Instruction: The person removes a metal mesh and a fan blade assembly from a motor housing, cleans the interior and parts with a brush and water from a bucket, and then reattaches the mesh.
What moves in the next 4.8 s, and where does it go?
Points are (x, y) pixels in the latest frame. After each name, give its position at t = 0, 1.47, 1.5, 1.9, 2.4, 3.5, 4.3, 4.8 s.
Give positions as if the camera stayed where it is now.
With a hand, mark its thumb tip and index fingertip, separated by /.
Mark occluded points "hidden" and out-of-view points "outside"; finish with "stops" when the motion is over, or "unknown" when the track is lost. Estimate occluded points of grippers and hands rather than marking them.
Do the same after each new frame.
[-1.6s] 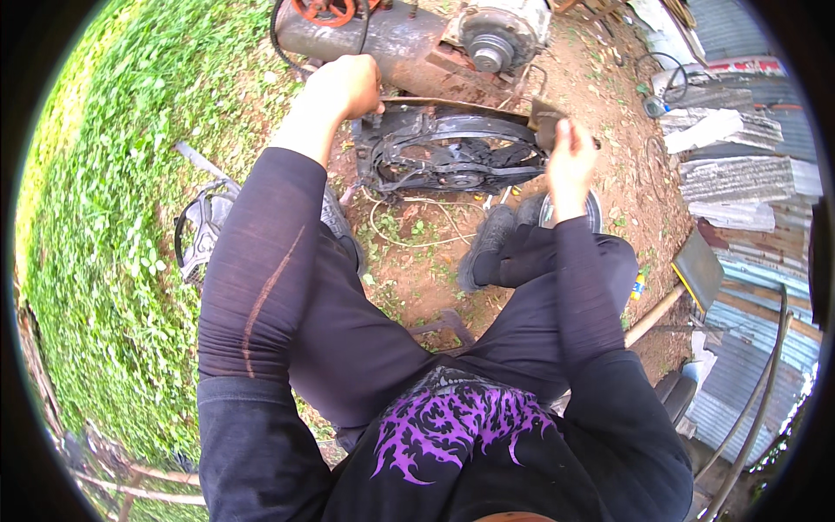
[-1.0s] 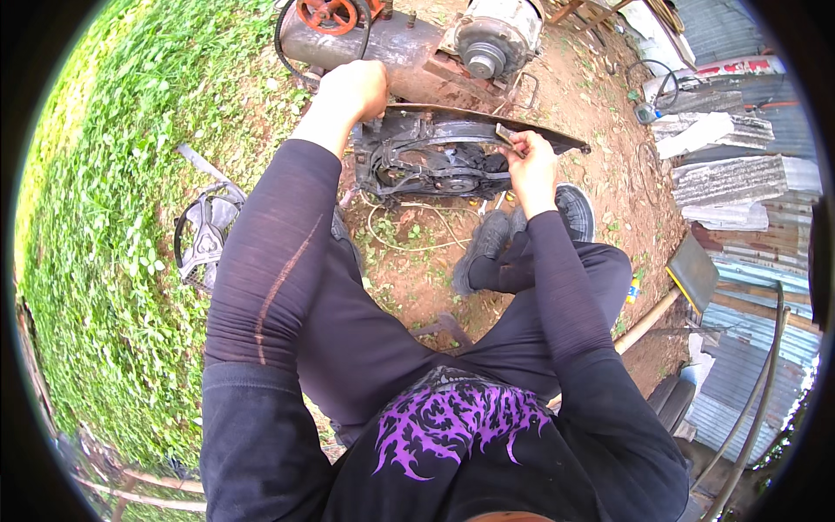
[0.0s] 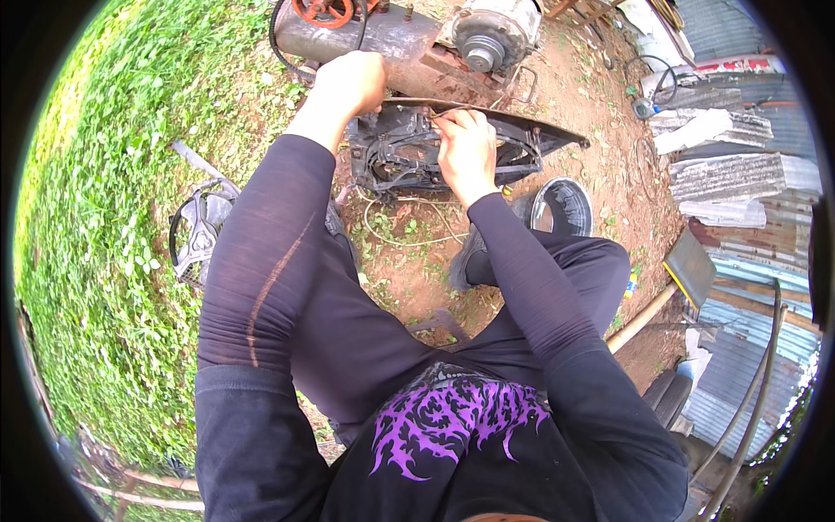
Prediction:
small brown scrubbing pad: (441, 120) (474, 125) (456, 123) (507, 124) (498, 123) (476, 124) (508, 129) (522, 133)
right hand: (446, 133)/(440, 124) (471, 142)/(465, 138) (451, 139)/(446, 136) (503, 134)/(495, 127) (498, 142)/(493, 123) (477, 136)/(465, 124) (504, 145)/(496, 131) (528, 145)/(517, 137)

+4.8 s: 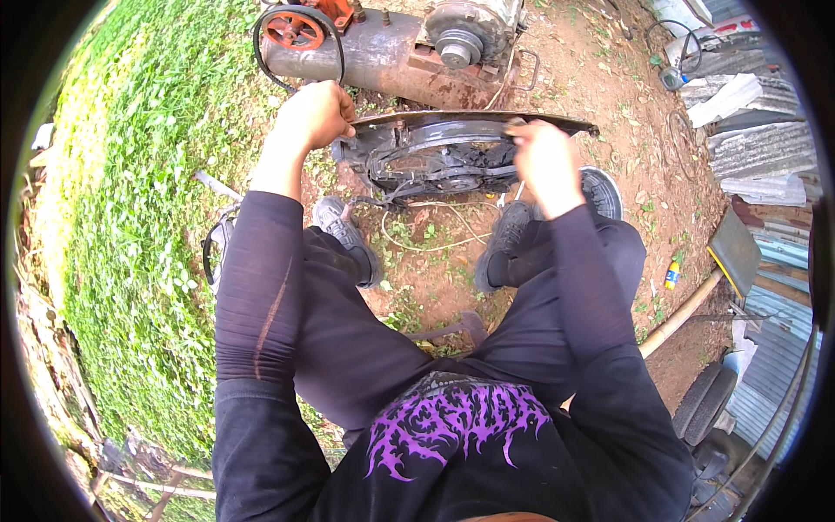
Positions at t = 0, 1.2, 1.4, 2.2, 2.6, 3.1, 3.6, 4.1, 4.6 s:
black fan housing on metal plate: (441, 155) (430, 157) (428, 155) (443, 158) (445, 157) (434, 159) (475, 162) (495, 171) (485, 142)
small brown scrubbing pad: (517, 127) (459, 110) (476, 105) (414, 102) (548, 113) (489, 104) (648, 174) (560, 222) (544, 233)
left hand: (347, 135)/(346, 121) (354, 133)/(346, 118) (353, 131)/(350, 117) (351, 130)/(346, 116) (353, 135)/(352, 120) (347, 135)/(346, 123) (431, 126)/(435, 111) (465, 171)/(460, 151) (452, 124)/(453, 116)
right hand: (525, 139)/(512, 131) (452, 114)/(452, 113) (471, 117)/(463, 106) (413, 128)/(418, 101) (533, 128)/(535, 109) (486, 124)/(480, 107) (651, 177)/(649, 171) (563, 216)/(562, 218) (548, 221)/(545, 221)

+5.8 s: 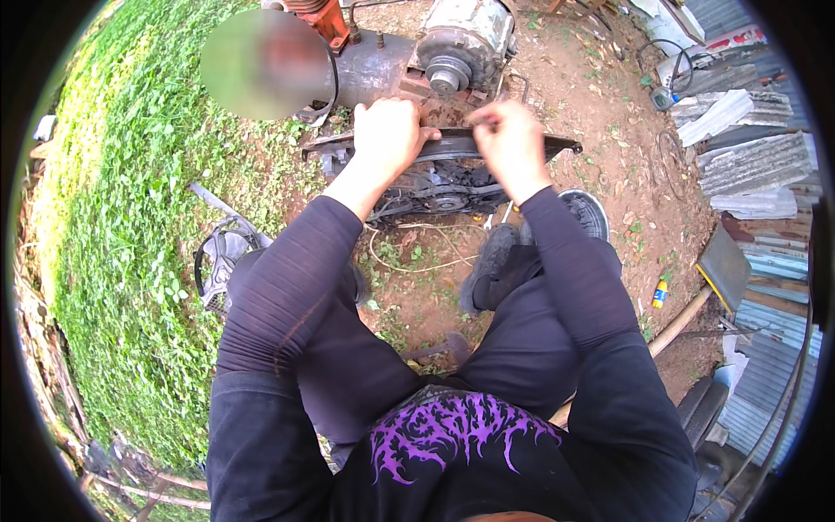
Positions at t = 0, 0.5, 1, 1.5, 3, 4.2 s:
black fan housing on metal plate: (437, 172) (437, 175) (434, 176) (430, 180) (476, 172) (434, 172)
small brown scrubbing pad: (483, 117) (452, 132) (408, 136) (427, 130) (536, 258) (415, 98)
left hand: (425, 131)/(414, 124) (420, 140)/(410, 131) (363, 141)/(359, 135) (374, 141)/(369, 133) (390, 140)/(382, 130) (407, 135)/(384, 120)
right hand: (483, 124)/(482, 118) (472, 145)/(463, 132) (427, 147)/(420, 131) (441, 143)/(433, 129) (544, 255)/(546, 252) (429, 104)/(435, 91)

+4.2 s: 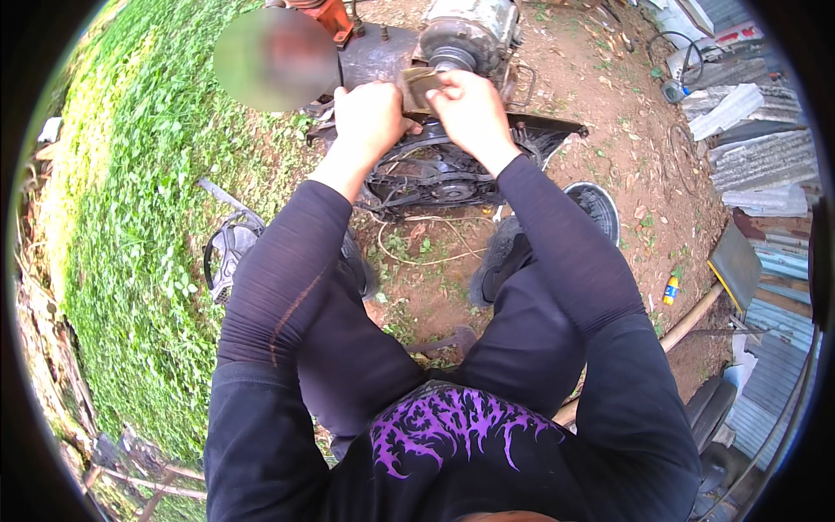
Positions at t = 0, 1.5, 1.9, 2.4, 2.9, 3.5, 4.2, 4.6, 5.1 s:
black fan housing on metal plate: (441, 164) (444, 166) (451, 164) (451, 174) (441, 169) (432, 173) (426, 171) (425, 172) (432, 169)
small brown scrubbing pad: (420, 90) (473, 119) (481, 115) (429, 138) (400, 119) (354, 126) (419, 120) (412, 119) (395, 127)
left hand: (413, 127)/(390, 113) (385, 135)/(373, 127) (385, 131)/(375, 122) (386, 150)/(376, 141) (372, 136)/(364, 124) (338, 144)/(333, 136) (333, 147)/(326, 139) (333, 146)/(323, 130) (333, 141)/(324, 129)
right hand: (434, 96)/(441, 82) (496, 141)/(481, 116) (505, 141)/(494, 114) (456, 155)/(445, 136) (417, 141)/(410, 116) (381, 140)/(369, 118) (435, 141)/(420, 116) (427, 144)/(414, 120) (401, 133)/(400, 124)

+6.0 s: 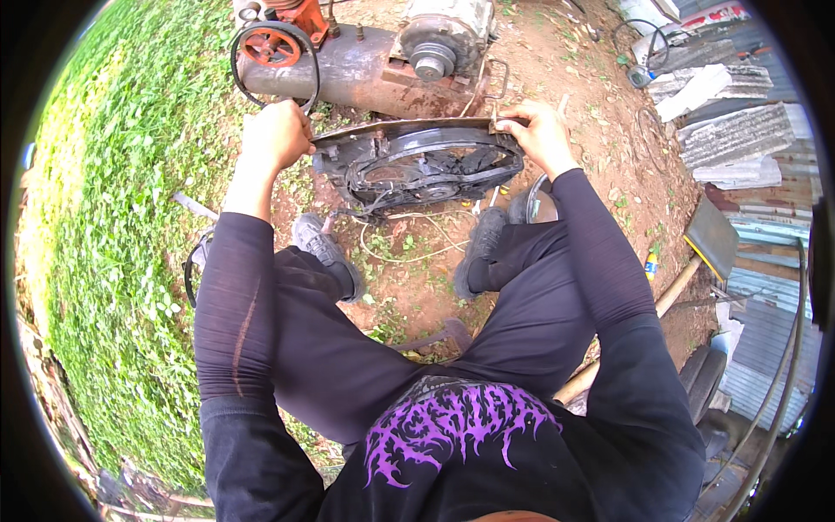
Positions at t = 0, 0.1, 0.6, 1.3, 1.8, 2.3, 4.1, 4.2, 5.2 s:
black fan housing on metal plate: (424, 163) (424, 159) (411, 160) (429, 162) (434, 165) (448, 155) (435, 161) (440, 161) (458, 104)
small brown scrubbing pad: (500, 121) (489, 114) (492, 119) (509, 120) (605, 109) hidden (488, 71) (519, 73) (563, 82)
left hand: (307, 147)/(299, 138) (308, 146)/(300, 137) (309, 141)/(295, 129) (372, 144)/(349, 123) (427, 129)/(413, 116) (434, 137)/(429, 134) (463, 126)/(446, 110) (474, 130)/(454, 117) (383, 69)/(378, 82)
right hand: (495, 121)/(498, 119) (479, 120)/(482, 117) (484, 124)/(488, 115) (506, 120)/(506, 113) (606, 114)/(603, 113) (532, 223)/(533, 223) (488, 84)/(490, 82) (515, 68)/(517, 74) (575, 75)/(570, 81)

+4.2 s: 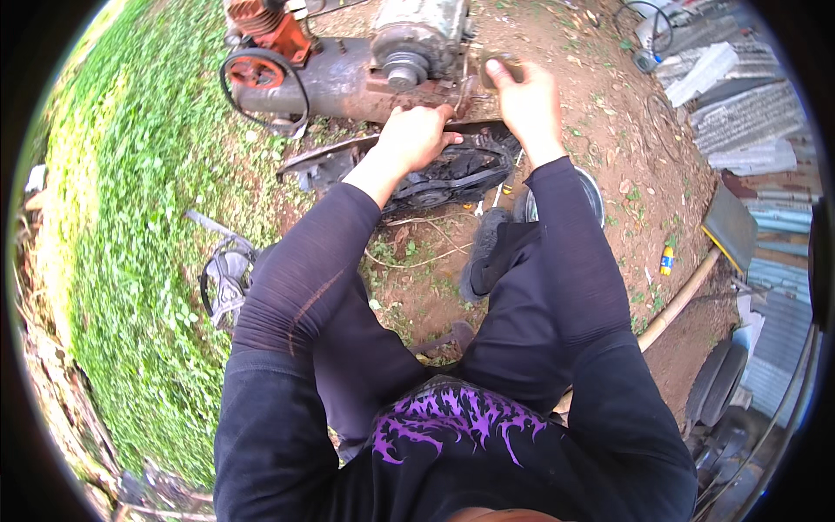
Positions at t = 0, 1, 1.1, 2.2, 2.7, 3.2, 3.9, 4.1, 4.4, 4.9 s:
black fan housing on metal plate: (428, 170) (438, 112) (436, 109) (429, 138) (427, 148) (427, 166) (423, 159) (422, 158) (418, 162) (417, 162)
small brown scrubbing pad: (500, 72) (555, 76) (547, 70) (465, 71) (479, 77) (470, 86) (454, 103) (375, 126) (493, 109) (470, 118)
left hand: (460, 136)/(440, 123) (354, 87)/(352, 100) (340, 85)/(345, 99) (323, 179)/(304, 135) (355, 148)/(343, 141) (356, 164)/(336, 158) (351, 161)/(347, 139) (339, 166)/(338, 137) (341, 163)/(344, 130) (352, 157)/(351, 135)
right hand: (494, 68)/(499, 73) (566, 67)/(563, 74) (552, 60)/(554, 63) (449, 72)/(463, 63) (458, 70)/(474, 61) (452, 84)/(468, 74) (451, 120)/(454, 86) (391, 147)/(374, 106) (487, 119)/(494, 105) (476, 130)/(464, 121)

